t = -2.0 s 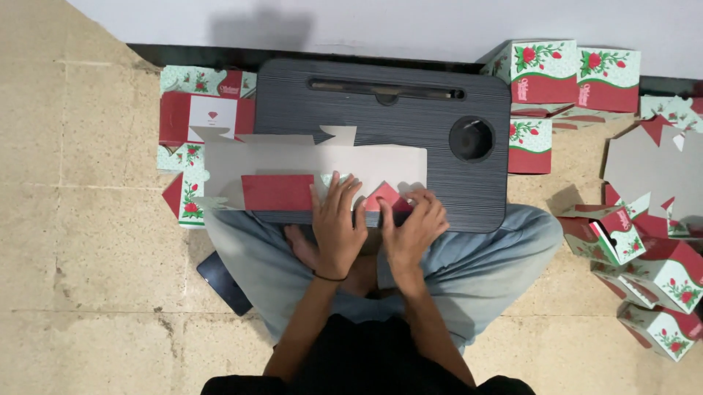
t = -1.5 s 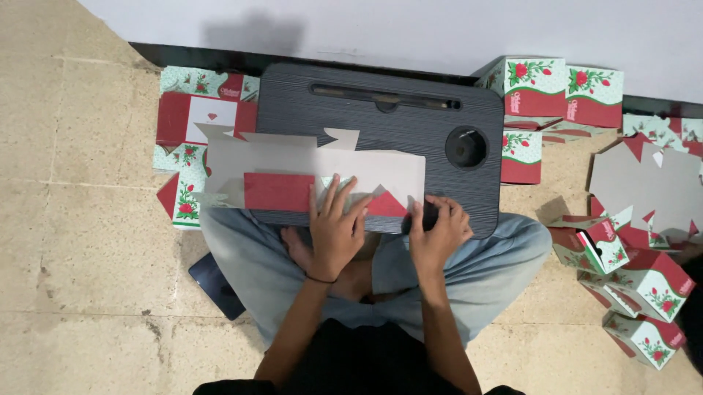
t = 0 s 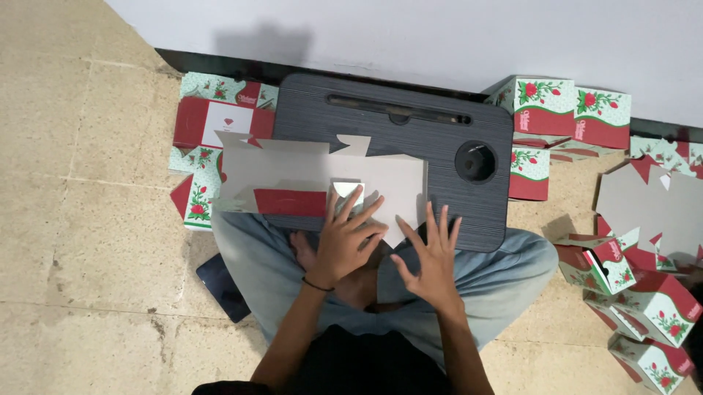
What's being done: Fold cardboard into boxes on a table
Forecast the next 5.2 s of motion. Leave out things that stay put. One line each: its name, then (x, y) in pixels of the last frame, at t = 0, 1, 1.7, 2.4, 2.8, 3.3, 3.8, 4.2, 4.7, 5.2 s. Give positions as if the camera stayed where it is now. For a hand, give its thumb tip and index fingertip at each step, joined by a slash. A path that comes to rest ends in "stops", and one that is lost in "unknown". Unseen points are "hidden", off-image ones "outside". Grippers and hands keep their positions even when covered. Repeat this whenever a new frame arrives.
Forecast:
red and mint floral cardboard box: (323, 183) (318, 190) (356, 204) (343, 203) (370, 168) (360, 140) (347, 191) (351, 194) (351, 198) (351, 202)
left hand: (383, 233)/(385, 231) (269, 211)/(267, 200) (371, 271)/(365, 262) (366, 239)/(321, 227) (358, 248)/(388, 212) (366, 183)/(360, 179) (393, 209)/(390, 208) (400, 213)/(394, 217) (398, 213)/(387, 222) (400, 218)/(394, 224)
right hand: (389, 255)/(397, 220) (419, 258)/(413, 255) (416, 267)/(385, 236) (380, 272)/(416, 231) (415, 214)/(445, 212) (409, 240)/(410, 220) (426, 216)/(429, 211) (412, 224)/(409, 225) (425, 225)/(421, 226) (422, 222)/(415, 226)

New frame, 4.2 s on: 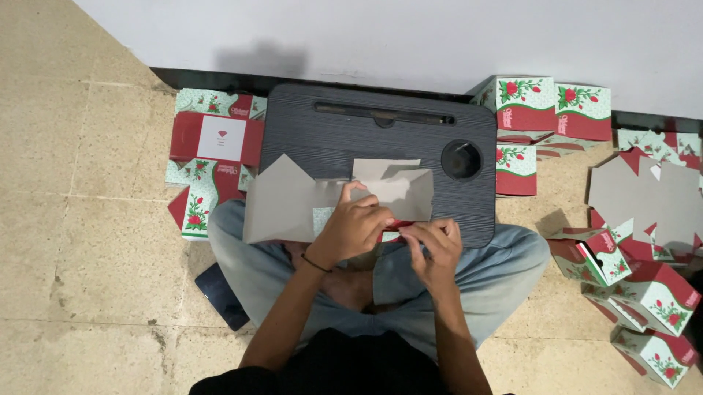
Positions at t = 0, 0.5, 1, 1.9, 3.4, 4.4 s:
red and mint floral cardboard box: (343, 202) (343, 206) (343, 210) (343, 209) (343, 187) (339, 189)
left hand: (392, 218)/(387, 222) (390, 219)/(380, 228) (392, 223)/(387, 230) (396, 235)/(389, 235) (323, 223)/(328, 222) (347, 228)/(340, 228)
right hand: (404, 228)/(401, 230) (417, 228)/(413, 230) (413, 226)/(407, 230) (407, 232)/(410, 216) (404, 223)/(398, 224) (387, 231)/(381, 235)

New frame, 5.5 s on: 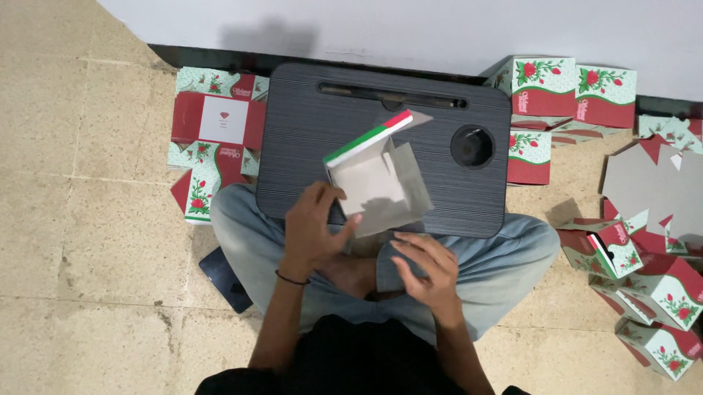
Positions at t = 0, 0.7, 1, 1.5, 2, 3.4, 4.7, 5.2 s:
red and mint floral cardboard box: (377, 176) (408, 181) (405, 182) (409, 183) (410, 182) (424, 183) (432, 180) (416, 182)
left hand: (362, 220)/(344, 199) (371, 215)/(367, 199) (348, 214)/(344, 211) (337, 217)/(348, 216) (357, 210)/(347, 211) (377, 204)/(367, 208) (387, 211)/(381, 214) (392, 210)/(386, 212)
right hand: (391, 251)/(391, 245) (386, 222)/(385, 222) (398, 215)/(402, 215) (397, 204)/(400, 207) (387, 209)/(388, 212) (436, 210)/(432, 207) (419, 216)/(406, 214) (404, 219)/(397, 196)

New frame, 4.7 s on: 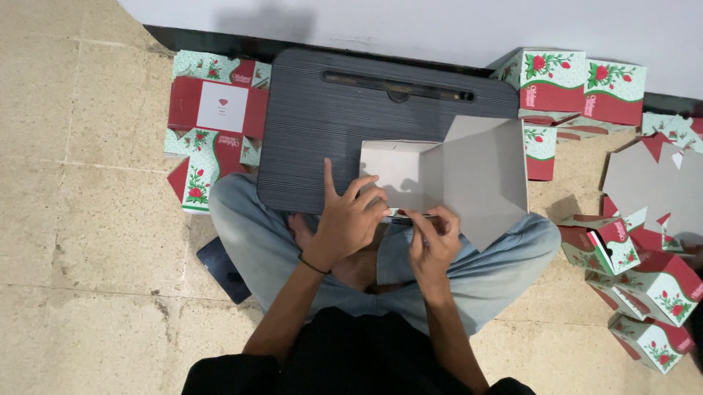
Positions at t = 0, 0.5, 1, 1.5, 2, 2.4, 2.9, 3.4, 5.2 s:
red and mint floral cardboard box: (437, 179) (421, 180) (432, 143) (433, 149) (448, 165) (437, 165) (431, 164) (431, 166) (548, 159)
left hand: (390, 209)/(384, 211) (396, 208)/(389, 209) (393, 240)/(399, 216) (403, 123)/(396, 70) (429, 137)/(440, 115) (402, 165)/(424, 136) (402, 194)/(415, 168) (401, 206)/(411, 189) unknown
right hand: (423, 214)/(410, 212) (408, 218)/(401, 194) (453, 193)/(445, 180) (492, 178)/(551, 148) (504, 180)/(534, 139) (484, 182)/(478, 155) (457, 206)/(455, 191) (454, 209)/(455, 201) (504, 186)/(568, 188)

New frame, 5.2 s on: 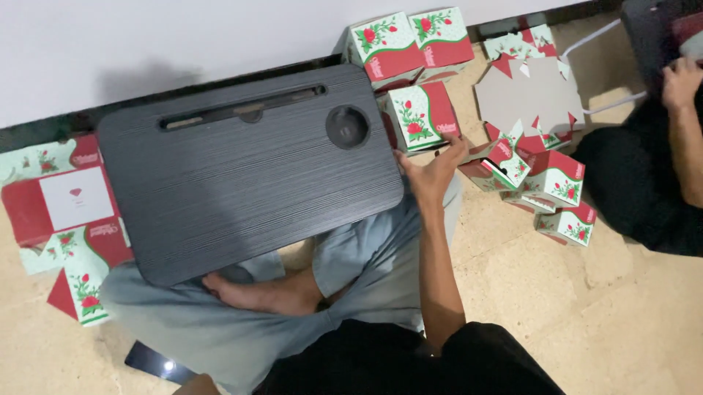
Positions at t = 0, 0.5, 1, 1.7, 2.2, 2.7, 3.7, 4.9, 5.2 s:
flat floral cardboard box blank: (83, 225) (83, 225) (83, 225) (83, 225) (83, 225) (91, 233) (6, 241) (197, 269) (215, 243)
right hand: (398, 156)/(445, 136) (402, 150)/(449, 132) (457, 167)/(473, 160) (445, 167)/(449, 169) (444, 172)/(451, 165) (445, 171)/(455, 161) (451, 175)/(458, 169) (320, 330)/(292, 257) (335, 273)/(315, 254)

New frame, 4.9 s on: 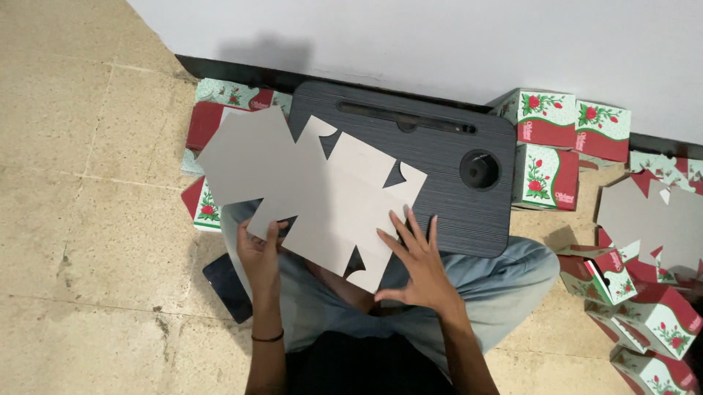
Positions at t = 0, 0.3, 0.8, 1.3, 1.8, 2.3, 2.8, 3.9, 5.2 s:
flat floral cardboard box blank: (313, 194) (329, 185) (350, 179) (352, 175) (356, 162) (365, 170) (386, 181) (396, 175) (398, 165)
left hand: (274, 221)/(261, 216) (296, 224)/(283, 221) (352, 260)/(373, 229) (366, 214)/(356, 196) (375, 187)/(357, 165) (365, 247)/(352, 189) (366, 223)/(363, 222) (331, 229)/(338, 215) (304, 187)/(301, 183)
right hand: (367, 304)/(375, 230) (402, 264)/(390, 240) (422, 218)/(450, 199) (429, 218)/(438, 211) (388, 201)/(428, 197) (423, 200)/(439, 207) (450, 212)/(440, 212) (401, 210)/(380, 205) (360, 191)/(386, 199)

